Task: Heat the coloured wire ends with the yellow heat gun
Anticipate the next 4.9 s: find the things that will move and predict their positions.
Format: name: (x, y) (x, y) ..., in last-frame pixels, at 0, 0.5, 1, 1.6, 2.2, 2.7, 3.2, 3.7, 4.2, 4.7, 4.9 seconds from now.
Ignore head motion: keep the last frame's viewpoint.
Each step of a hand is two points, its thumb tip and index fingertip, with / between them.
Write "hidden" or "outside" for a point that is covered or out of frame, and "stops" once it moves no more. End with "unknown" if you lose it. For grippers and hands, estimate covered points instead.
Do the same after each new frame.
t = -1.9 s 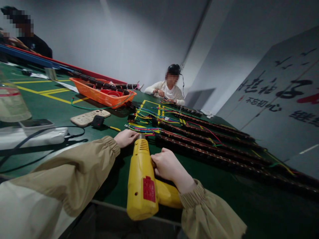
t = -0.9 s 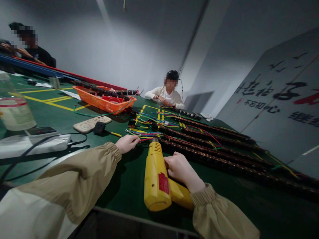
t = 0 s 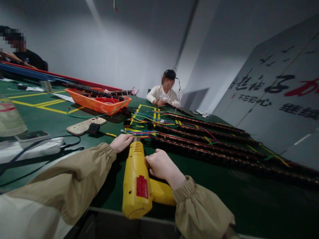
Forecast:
yellow heat gun: (138, 183) (144, 180) (152, 177) (152, 177) (136, 181) (136, 181) (149, 177) (150, 178) (150, 178) (145, 184) (139, 186)
left hand: (134, 136)/(133, 142) (134, 137)/(132, 144) (136, 138)/(132, 144) (135, 142)/(129, 140) (134, 142)/(128, 142) stops
right hand: (149, 167)/(148, 164) (154, 167)/(155, 163) (160, 166)/(163, 162) (160, 166)/(163, 161) (147, 166)/(148, 162) (147, 167)/(148, 163) (156, 165)/(160, 162) (156, 165)/(160, 162) (155, 166)/(159, 162) (154, 168)/(153, 165) (150, 169)/(149, 167)

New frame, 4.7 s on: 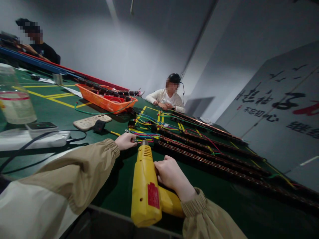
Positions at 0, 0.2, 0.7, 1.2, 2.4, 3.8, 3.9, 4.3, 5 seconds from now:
yellow heat gun: (147, 189) (141, 190) (141, 186) (153, 182) (144, 183) (138, 185) (141, 184) (151, 182) (137, 187)
right hand: (157, 173)/(156, 170) (154, 174)/(152, 172) (155, 172)/(154, 169) (164, 170)/(163, 170) (157, 172)/(157, 169) (153, 172)/(152, 169) (156, 171)/(154, 168) (164, 170)/(163, 169) (152, 172)/(150, 170)

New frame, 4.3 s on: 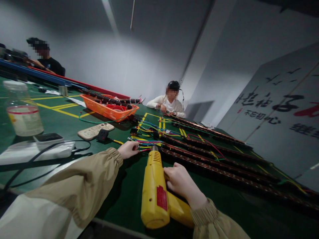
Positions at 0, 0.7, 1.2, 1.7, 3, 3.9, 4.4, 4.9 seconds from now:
yellow heat gun: (155, 193) (141, 197) (141, 197) (158, 192) (144, 199) (160, 193) (145, 198) (139, 198)
right hand: (168, 179)/(166, 178) (155, 181)/(154, 179) (155, 182)/(153, 178) (166, 179)/(169, 177) (157, 182)/(155, 179) (171, 181)/(170, 178) (157, 182)/(156, 178) (152, 182)/(151, 177)

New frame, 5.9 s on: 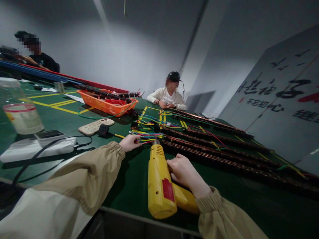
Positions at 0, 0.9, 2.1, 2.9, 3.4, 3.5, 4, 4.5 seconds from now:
yellow heat gun: (161, 185) (152, 183) (144, 188) (164, 182) (152, 189) (146, 189) (142, 186) (165, 183)
right hand: (172, 171)/(169, 169) (164, 171)/(163, 168) (155, 172)/(154, 168) (176, 170)/(173, 169) (163, 173)/(161, 170) (157, 173)/(156, 169) (155, 172)/(154, 168) (175, 170)/(175, 169)

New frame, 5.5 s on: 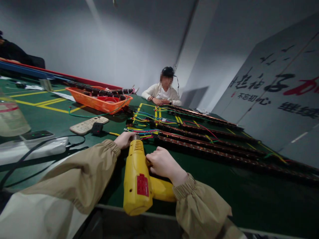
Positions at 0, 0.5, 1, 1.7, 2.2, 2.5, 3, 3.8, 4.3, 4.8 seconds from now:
yellow heat gun: (138, 181) (161, 176) (160, 178) (154, 180) (143, 179) (147, 175) (153, 176) (142, 174) (145, 174) (153, 173)
left hand: (136, 143)/(134, 141) (138, 141)/(131, 140) (138, 136)/(133, 143) (138, 137)/(140, 134) (138, 137)/(141, 135) (139, 138)/(139, 135) (140, 138)/(138, 137) (136, 137)/(133, 138) (139, 137)/(133, 138) (141, 137)/(133, 138)
right hand: (150, 167)/(150, 162) (172, 165)/(170, 163) (171, 165)/(169, 163) (163, 167)/(162, 163) (154, 166)/(154, 161) (158, 164)/(158, 160) (161, 164)/(163, 161) (153, 163)/(152, 158) (158, 163)/(157, 160) (160, 162)/(165, 159)

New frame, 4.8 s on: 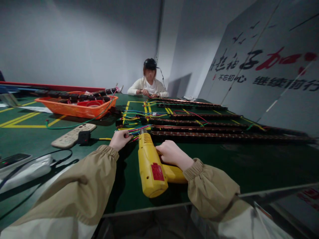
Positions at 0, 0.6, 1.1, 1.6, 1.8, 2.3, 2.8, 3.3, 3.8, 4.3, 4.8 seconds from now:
yellow heat gun: (152, 168) (138, 173) (145, 170) (154, 168) (150, 170) (139, 173) (152, 168) (156, 165) (144, 170) (139, 170) (150, 169)
left hand: (133, 136)/(125, 138) (131, 138)/(128, 139) (131, 136)/(126, 139) (132, 136)/(126, 138) (132, 136)/(125, 138) (131, 137)/(129, 138) (132, 135)/(126, 138) (131, 133)/(129, 135) stops
right hand: (156, 157)/(161, 152) (147, 160)/(150, 154) (153, 158)/(155, 153) (158, 157)/(162, 152) (155, 158)/(159, 153) (149, 159)/(149, 154) (158, 157)/(162, 152) (161, 156)/(166, 151) (151, 158)/(154, 152) (147, 159)/(150, 153) (157, 158)/(160, 153)

